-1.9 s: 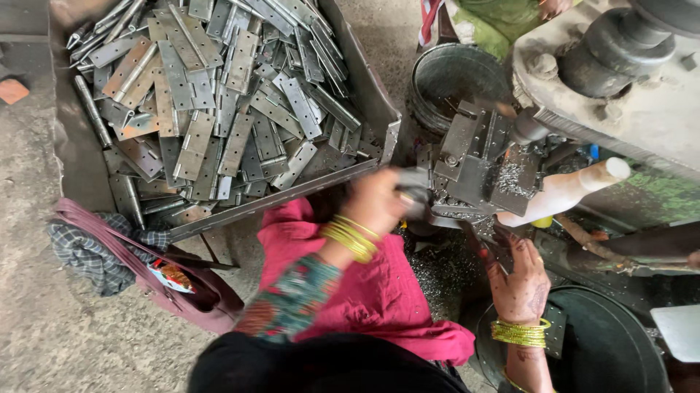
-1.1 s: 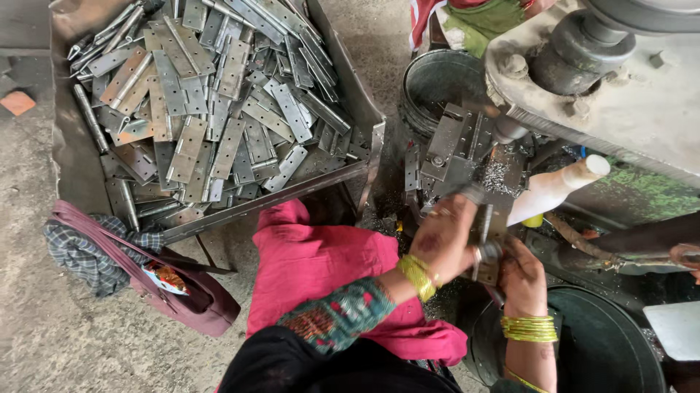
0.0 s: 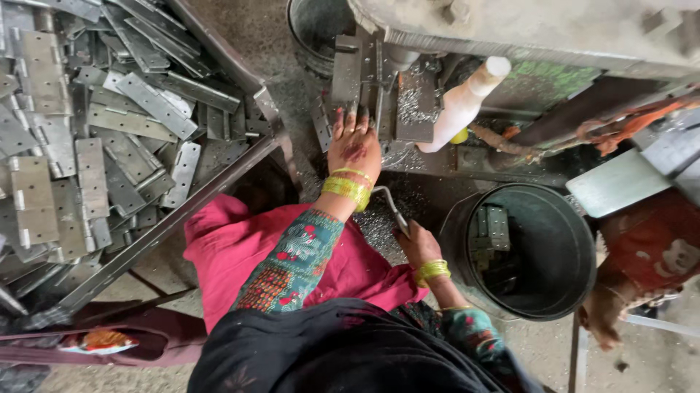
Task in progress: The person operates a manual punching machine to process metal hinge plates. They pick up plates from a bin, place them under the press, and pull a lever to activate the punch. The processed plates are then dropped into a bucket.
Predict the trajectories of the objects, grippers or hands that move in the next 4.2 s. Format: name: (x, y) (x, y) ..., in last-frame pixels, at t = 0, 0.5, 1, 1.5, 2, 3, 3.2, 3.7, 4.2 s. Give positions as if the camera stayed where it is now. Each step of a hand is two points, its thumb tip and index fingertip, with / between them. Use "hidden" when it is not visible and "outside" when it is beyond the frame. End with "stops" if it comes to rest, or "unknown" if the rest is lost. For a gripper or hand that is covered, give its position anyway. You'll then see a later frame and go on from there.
bent metal press lever: (396, 214) (400, 209) (397, 209) (396, 209) (395, 200) (408, 196) (407, 196) (401, 200) (399, 213)
steel hinge plate: (366, 111) (370, 96) (368, 88) (368, 77) (363, 61) (378, 116) (383, 103) (375, 94) (379, 81)
left hand: (374, 138)/(373, 124) (379, 122)/(375, 106) (376, 126)/(373, 117) (374, 114)/(370, 112) (368, 99)/(367, 78) (379, 147)/(371, 149) (385, 123)/(382, 117) (379, 124)/(373, 105) (378, 113)/(372, 101)
right hand: (395, 231)/(408, 233) (405, 222)/(412, 217) (403, 224)/(409, 223) (400, 230)/(406, 228) (404, 218)/(415, 205) (412, 215)/(420, 193) (413, 219)/(419, 213) (408, 224)/(418, 226) (402, 228)/(410, 230)

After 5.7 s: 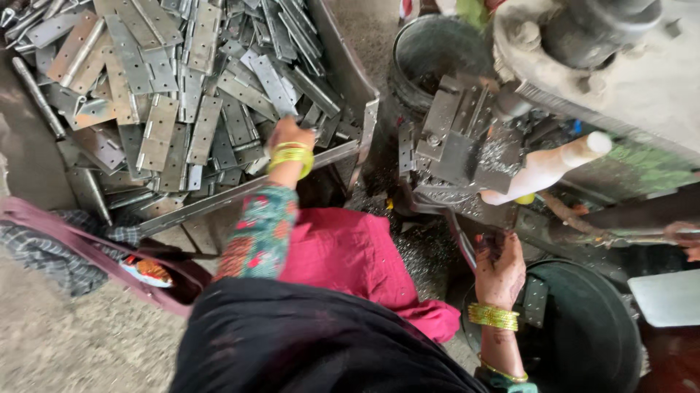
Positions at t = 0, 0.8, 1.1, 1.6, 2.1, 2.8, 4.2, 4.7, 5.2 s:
bent metal press lever: (464, 245) (452, 233) (449, 236) (439, 237) (436, 243) (436, 240) hidden (464, 215) (462, 231)
steel hinge plate: hidden (425, 182) (443, 156) (445, 146) (449, 131) (451, 124) (457, 147) (467, 120) (478, 149)
left hand: (307, 132)/(295, 125) (426, 190)/(424, 157) (442, 176)/(445, 162) (441, 174)/(445, 158) (441, 159)/(443, 140) (444, 154)/(446, 139) (438, 152)/(441, 140) (452, 152)/(454, 130) (474, 179)/(488, 165)
right hand: (481, 238)/(497, 232) (471, 244)/(478, 235) (457, 251)/(475, 239) (438, 259)/(443, 266) (438, 257)/(444, 266) (437, 263)/(438, 265) (439, 209)/(478, 175) (471, 216)/(492, 191) (463, 252)/(480, 238)

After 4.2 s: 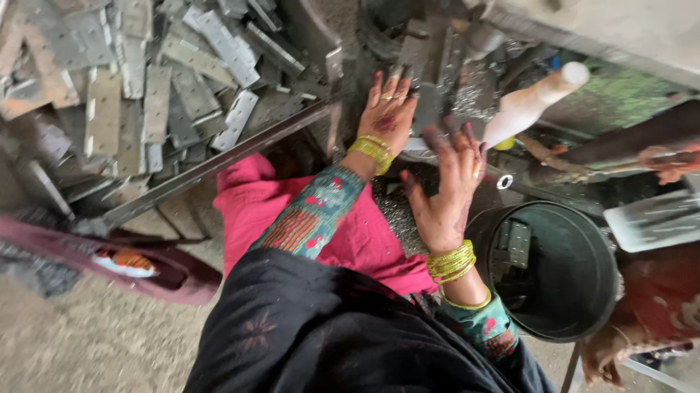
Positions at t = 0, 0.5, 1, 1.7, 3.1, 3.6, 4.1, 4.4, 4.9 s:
bent metal press lever: hidden (434, 175) (437, 192) (440, 193) (421, 209) (430, 200) (425, 203) (422, 209) (443, 191)
steel hinge plate: (424, 105) (433, 74) (445, 104) (428, 101) (421, 89) (432, 76) (426, 62) (431, 56) hidden
left hand: (405, 112)/(408, 100) (422, 112)/(422, 87) (443, 137)/(456, 120) (426, 125)/(423, 107) (413, 126)/(412, 103) (419, 111)/(419, 96) (411, 95)/(412, 71) (420, 90)/(417, 61) (281, 104)/(283, 87)
right hand: (406, 172)/(441, 131) (443, 176)/(461, 147) (439, 213)/(456, 197) (438, 205)/(453, 189) (419, 226)/(429, 228) (428, 221)/(434, 224) (426, 228)/(436, 229) (414, 228)/(424, 229) (463, 190)/(482, 177)

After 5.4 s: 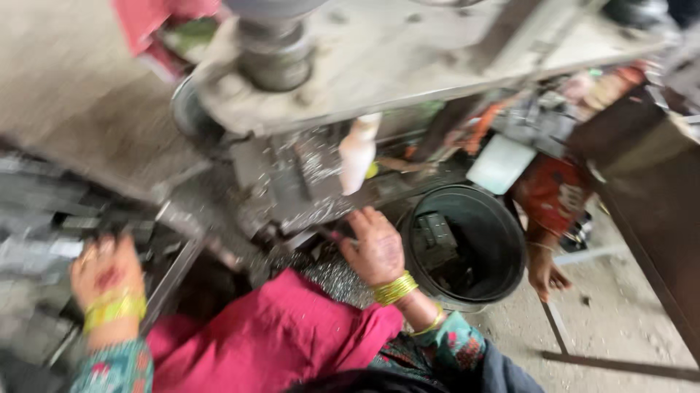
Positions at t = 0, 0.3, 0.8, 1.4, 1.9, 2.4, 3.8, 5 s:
bent metal press lever: (332, 235) (332, 234) (322, 225) (336, 235) (347, 242) (338, 238) (347, 235) (351, 238)
steel hinge plate: hidden hidden hidden (301, 216) (312, 203) (284, 182) (278, 139) (275, 130)
left hand: (127, 244)/(128, 244) (120, 258)/(114, 254) (174, 219)/(171, 202) (286, 211)/(277, 190) (284, 232)/(283, 204) (297, 209)/(285, 188) (290, 167)/(284, 157) (288, 151)/(278, 138)
right hand: (342, 237)/(351, 219) (339, 241)/(345, 222) (322, 247)/(325, 214) (319, 229)/(318, 201) (357, 222)/(349, 208) (349, 250)/(355, 235) (359, 259)/(367, 256) (368, 252)/(375, 238)

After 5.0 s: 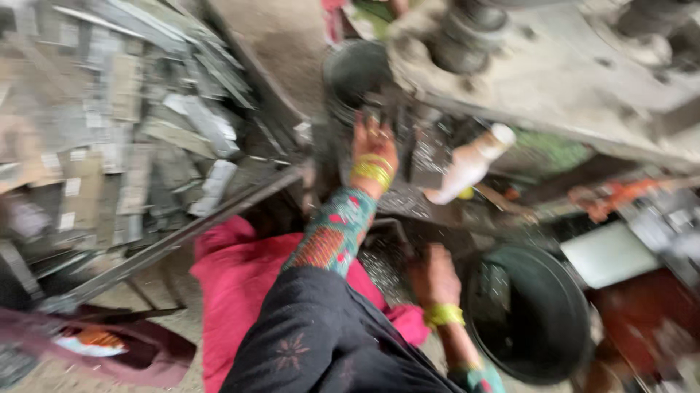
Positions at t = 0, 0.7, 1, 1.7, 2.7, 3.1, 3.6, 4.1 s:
steel hinge plate: (387, 120) (397, 152) (389, 175) (389, 152) (391, 137) (396, 125) (393, 116) (396, 115)
left hand: (389, 142)/(385, 128) (412, 165)/(409, 155) (391, 185)/(387, 172) (385, 185)/(388, 161) (387, 161)/(386, 152) (394, 149)/(392, 146) (390, 136)/(383, 123) (388, 135)/(379, 120)
right hand: (414, 261)/(426, 253) (426, 234)/(439, 218) (413, 242)/(427, 222) (399, 268)/(410, 272) (410, 262)/(414, 260) (403, 266)/(413, 267) (406, 257)/(414, 261) (410, 252)/(422, 256)

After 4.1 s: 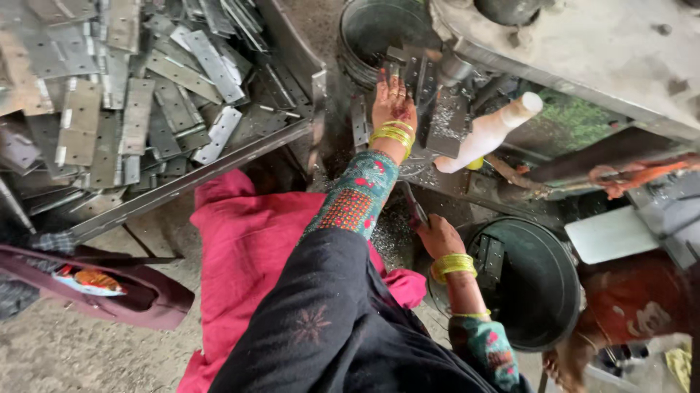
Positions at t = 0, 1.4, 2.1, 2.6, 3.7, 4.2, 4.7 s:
bent metal press lever: (417, 207) (438, 217) (438, 217) (438, 217) (412, 212) (403, 223) (406, 225)
steel hinge plate: hidden (244, 85) (430, 185) (425, 137) (409, 122) (410, 105) (419, 95)
left hand: (409, 102)/(401, 85) (249, 113)/(235, 96) (428, 196)/(434, 187) (421, 150)/(417, 140) (404, 141)/(402, 133) (408, 141)/(406, 134) (408, 130)/(405, 132)
right hand: (414, 227)/(425, 232) (455, 196)/(474, 191) (439, 214)/(439, 190) (459, 210)/(462, 196) (414, 238)/(420, 241) (410, 239)/(413, 244) (405, 245)/(409, 251)

